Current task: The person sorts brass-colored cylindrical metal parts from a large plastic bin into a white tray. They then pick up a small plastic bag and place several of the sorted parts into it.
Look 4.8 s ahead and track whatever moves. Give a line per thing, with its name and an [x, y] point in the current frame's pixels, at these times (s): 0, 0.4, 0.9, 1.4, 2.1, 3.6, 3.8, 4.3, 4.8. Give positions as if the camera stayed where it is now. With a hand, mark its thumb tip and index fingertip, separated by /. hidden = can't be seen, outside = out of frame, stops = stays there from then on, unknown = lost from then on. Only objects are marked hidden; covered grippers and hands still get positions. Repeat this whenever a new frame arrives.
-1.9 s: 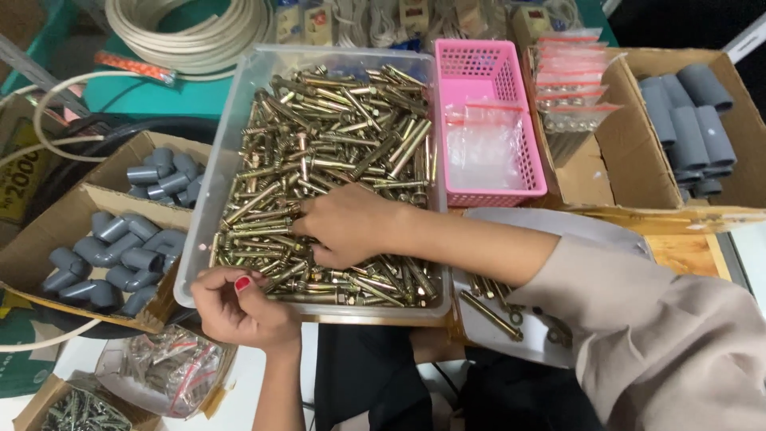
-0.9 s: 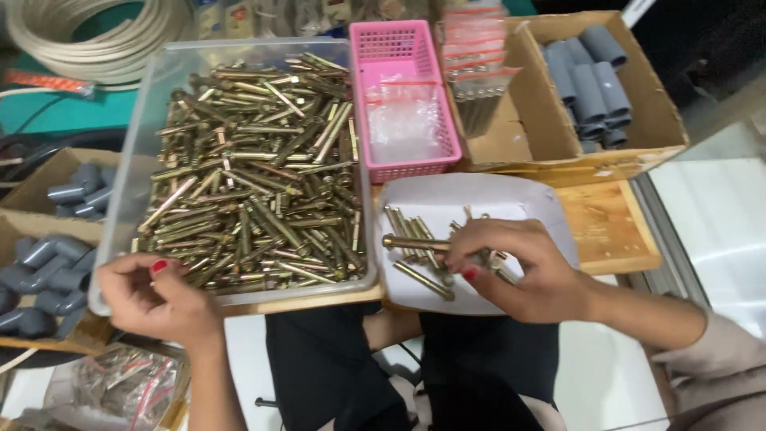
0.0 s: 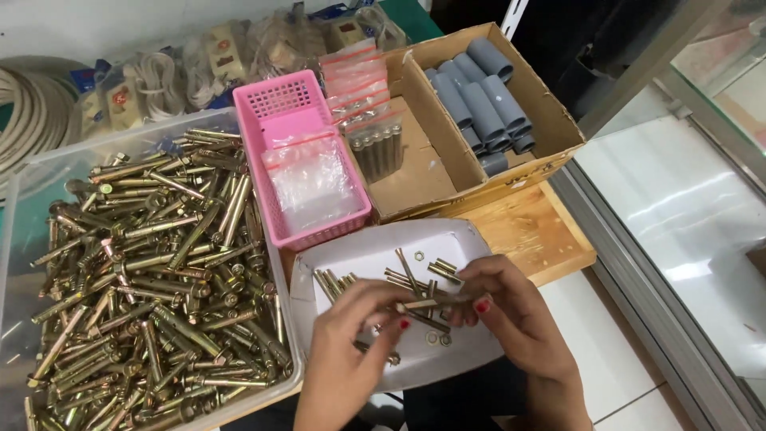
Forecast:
left hand: [393, 318]/[413, 300] [412, 318]/[411, 298] [405, 312]/[411, 297] [404, 313]/[409, 302] [412, 319]/[411, 293] [426, 327]/[421, 301] [417, 316]/[417, 300] [419, 319]/[414, 299] [423, 326]/[418, 292]
right hand: [479, 299]/[464, 280] [439, 312]/[426, 310] [440, 308]/[430, 306] [445, 314]/[434, 311] [457, 301]/[442, 289] [455, 304]/[444, 299] stops

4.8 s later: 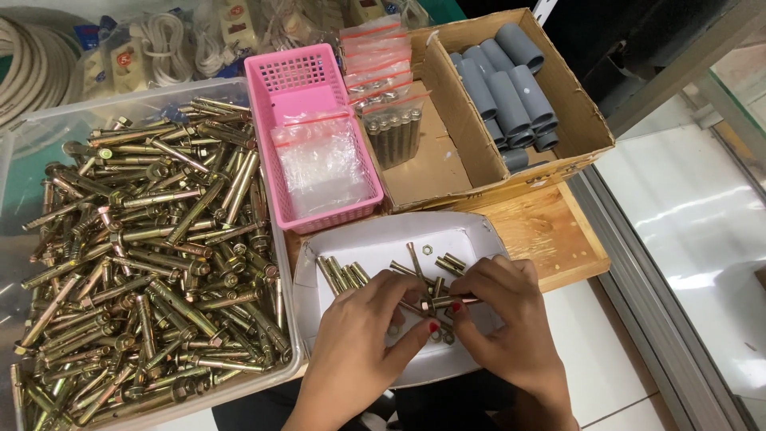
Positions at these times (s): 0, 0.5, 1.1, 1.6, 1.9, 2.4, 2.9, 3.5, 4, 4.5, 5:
brass sleeve anchor bolt: [455, 302] [456, 302] [454, 302] [455, 302] [454, 303] [453, 302] [441, 311] [452, 318] [448, 306] [482, 296] [482, 273]
left hand: [429, 325]/[425, 289] [426, 318]/[419, 295] [423, 309]/[418, 299] [426, 317]/[419, 300] [433, 321]/[430, 296] [439, 331]/[425, 278] [420, 328]/[413, 315] [449, 348]/[434, 318] [418, 318]/[422, 318] [414, 307]/[413, 276] [411, 304]/[416, 279]
right hand: [464, 310]/[450, 302] [461, 310]/[450, 304] [461, 311]/[449, 303] [461, 309]/[450, 303] [460, 309]/[449, 306] [462, 311]/[450, 302] [471, 318]/[443, 300] [474, 299]/[449, 300] [473, 317]/[450, 271] [482, 303]/[467, 301] [488, 277]/[476, 270]

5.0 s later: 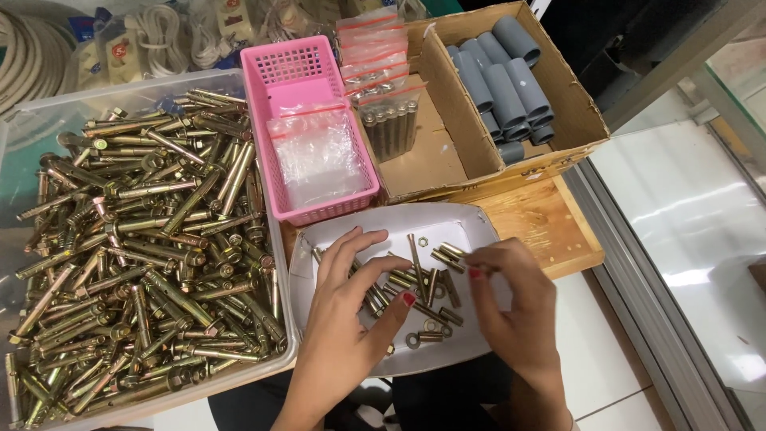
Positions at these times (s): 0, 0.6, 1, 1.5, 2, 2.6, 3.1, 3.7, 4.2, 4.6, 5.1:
brass sleeve anchor bolt: [476, 265] [427, 257] stops
left hand: [405, 296]/[410, 270] [381, 274]/[380, 234] [352, 277]/[369, 237] [261, 323]/[245, 257] [177, 345]/[171, 283] [171, 345]/[195, 293] [169, 344]/[192, 310] [166, 337]/[182, 306] [166, 328]/[178, 301] [171, 328]/[166, 296] [170, 327]/[170, 295]
right hand: [482, 269]/[470, 262] [447, 285]/[432, 275] [448, 277]/[434, 259] [432, 321]/[399, 283] [259, 305]/[216, 268] [215, 278]/[201, 276] [224, 239]/[178, 237] [214, 268]/[207, 259] [227, 249]/[182, 251] [222, 263]/[186, 257] [212, 257]/[177, 269]

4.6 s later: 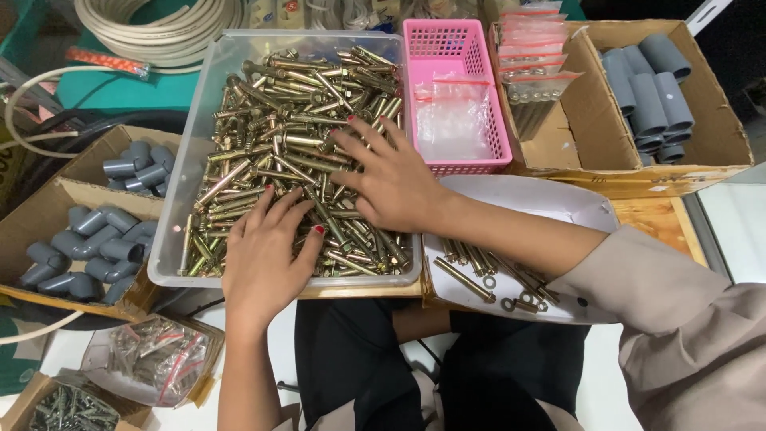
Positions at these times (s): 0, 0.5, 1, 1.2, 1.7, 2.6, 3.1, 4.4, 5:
brass sleeve anchor bolt: hidden hidden hidden hidden [297, 204] [589, 251] [586, 266] [579, 276] [580, 277]
left hand: [319, 229]/[312, 206] [320, 228]/[315, 206] [308, 224]/[300, 242] [288, 217]/[289, 237] [276, 223]/[258, 204] [571, 263]/[589, 241] [566, 253]/[574, 253] [561, 276]/[572, 259] [559, 276]/[557, 271]
right hand: [363, 190]/[333, 179] [353, 184]/[323, 187] [295, 184]/[278, 177] [297, 189]/[289, 189] [323, 199]/[292, 184] [592, 256]/[577, 258] [597, 265]/[576, 269] [593, 273]/[577, 287] [595, 271]/[576, 285]

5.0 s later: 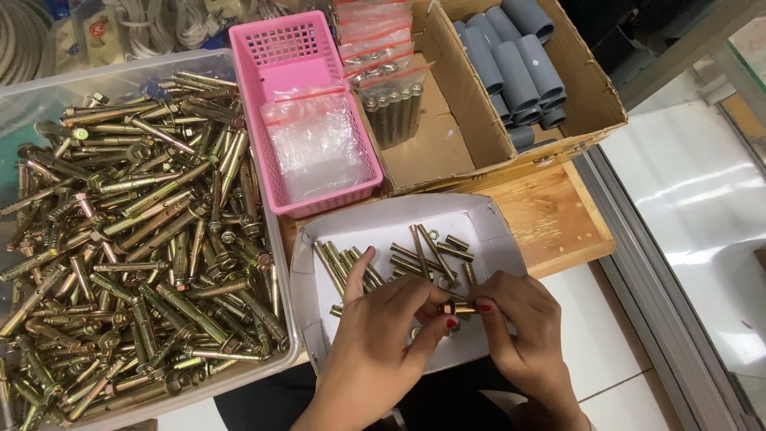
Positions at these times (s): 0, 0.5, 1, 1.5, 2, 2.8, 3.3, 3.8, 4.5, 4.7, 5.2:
brass sleeve anchor bolt: [469, 309] [469, 308] [468, 309] [470, 308] [469, 309] [474, 305] [465, 310] [454, 302] [463, 294] [459, 298] [464, 292]
left hand: [444, 319]/[442, 312] [447, 321]/[447, 309] [444, 331]/[443, 305] [446, 324]/[442, 302] [427, 292]/[425, 314] [454, 321]/[452, 302] [462, 334]/[461, 303] [434, 315]/[430, 311] [453, 320]/[442, 274] [451, 323]/[452, 310] [429, 297]/[432, 299]
right hand: [485, 294]/[473, 310] [486, 295]/[472, 309] [486, 295]/[475, 312] [487, 295]/[473, 308] [487, 295]/[472, 309] [494, 295]/[479, 304] [485, 299]/[474, 314] [490, 294]/[474, 304] [494, 291]/[478, 297] [475, 302]/[465, 302] [492, 300]/[489, 284]

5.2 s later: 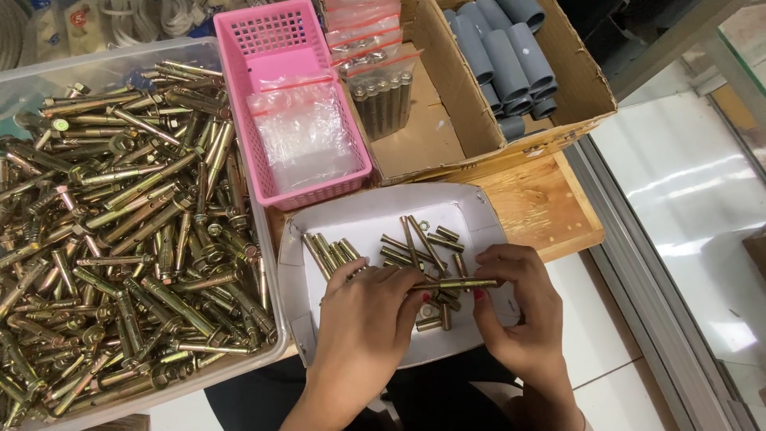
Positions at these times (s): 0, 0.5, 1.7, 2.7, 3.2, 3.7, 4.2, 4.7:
brass sleeve anchor bolt: [455, 284] [441, 297] [448, 292] [437, 294] stops
small clear zip bag with red seal: [304, 141] [304, 141] [304, 141] [304, 141] [304, 141] [299, 148] [298, 159] [295, 149]
left hand: [419, 289]/[423, 291] [421, 305]/[423, 300] [412, 309]/[438, 288] [232, 211]/[250, 177] [267, 161]/[233, 91] [275, 160]/[246, 94] [263, 169]/[271, 127] [304, 170]/[285, 95]
right hand: [483, 292]/[479, 275] [472, 297]/[469, 293] [487, 293]/[474, 289] [398, 195]/[398, 179] [324, 127]/[303, 88] [315, 136]/[305, 117] [309, 226]/[313, 186] [309, 123]/[281, 127]

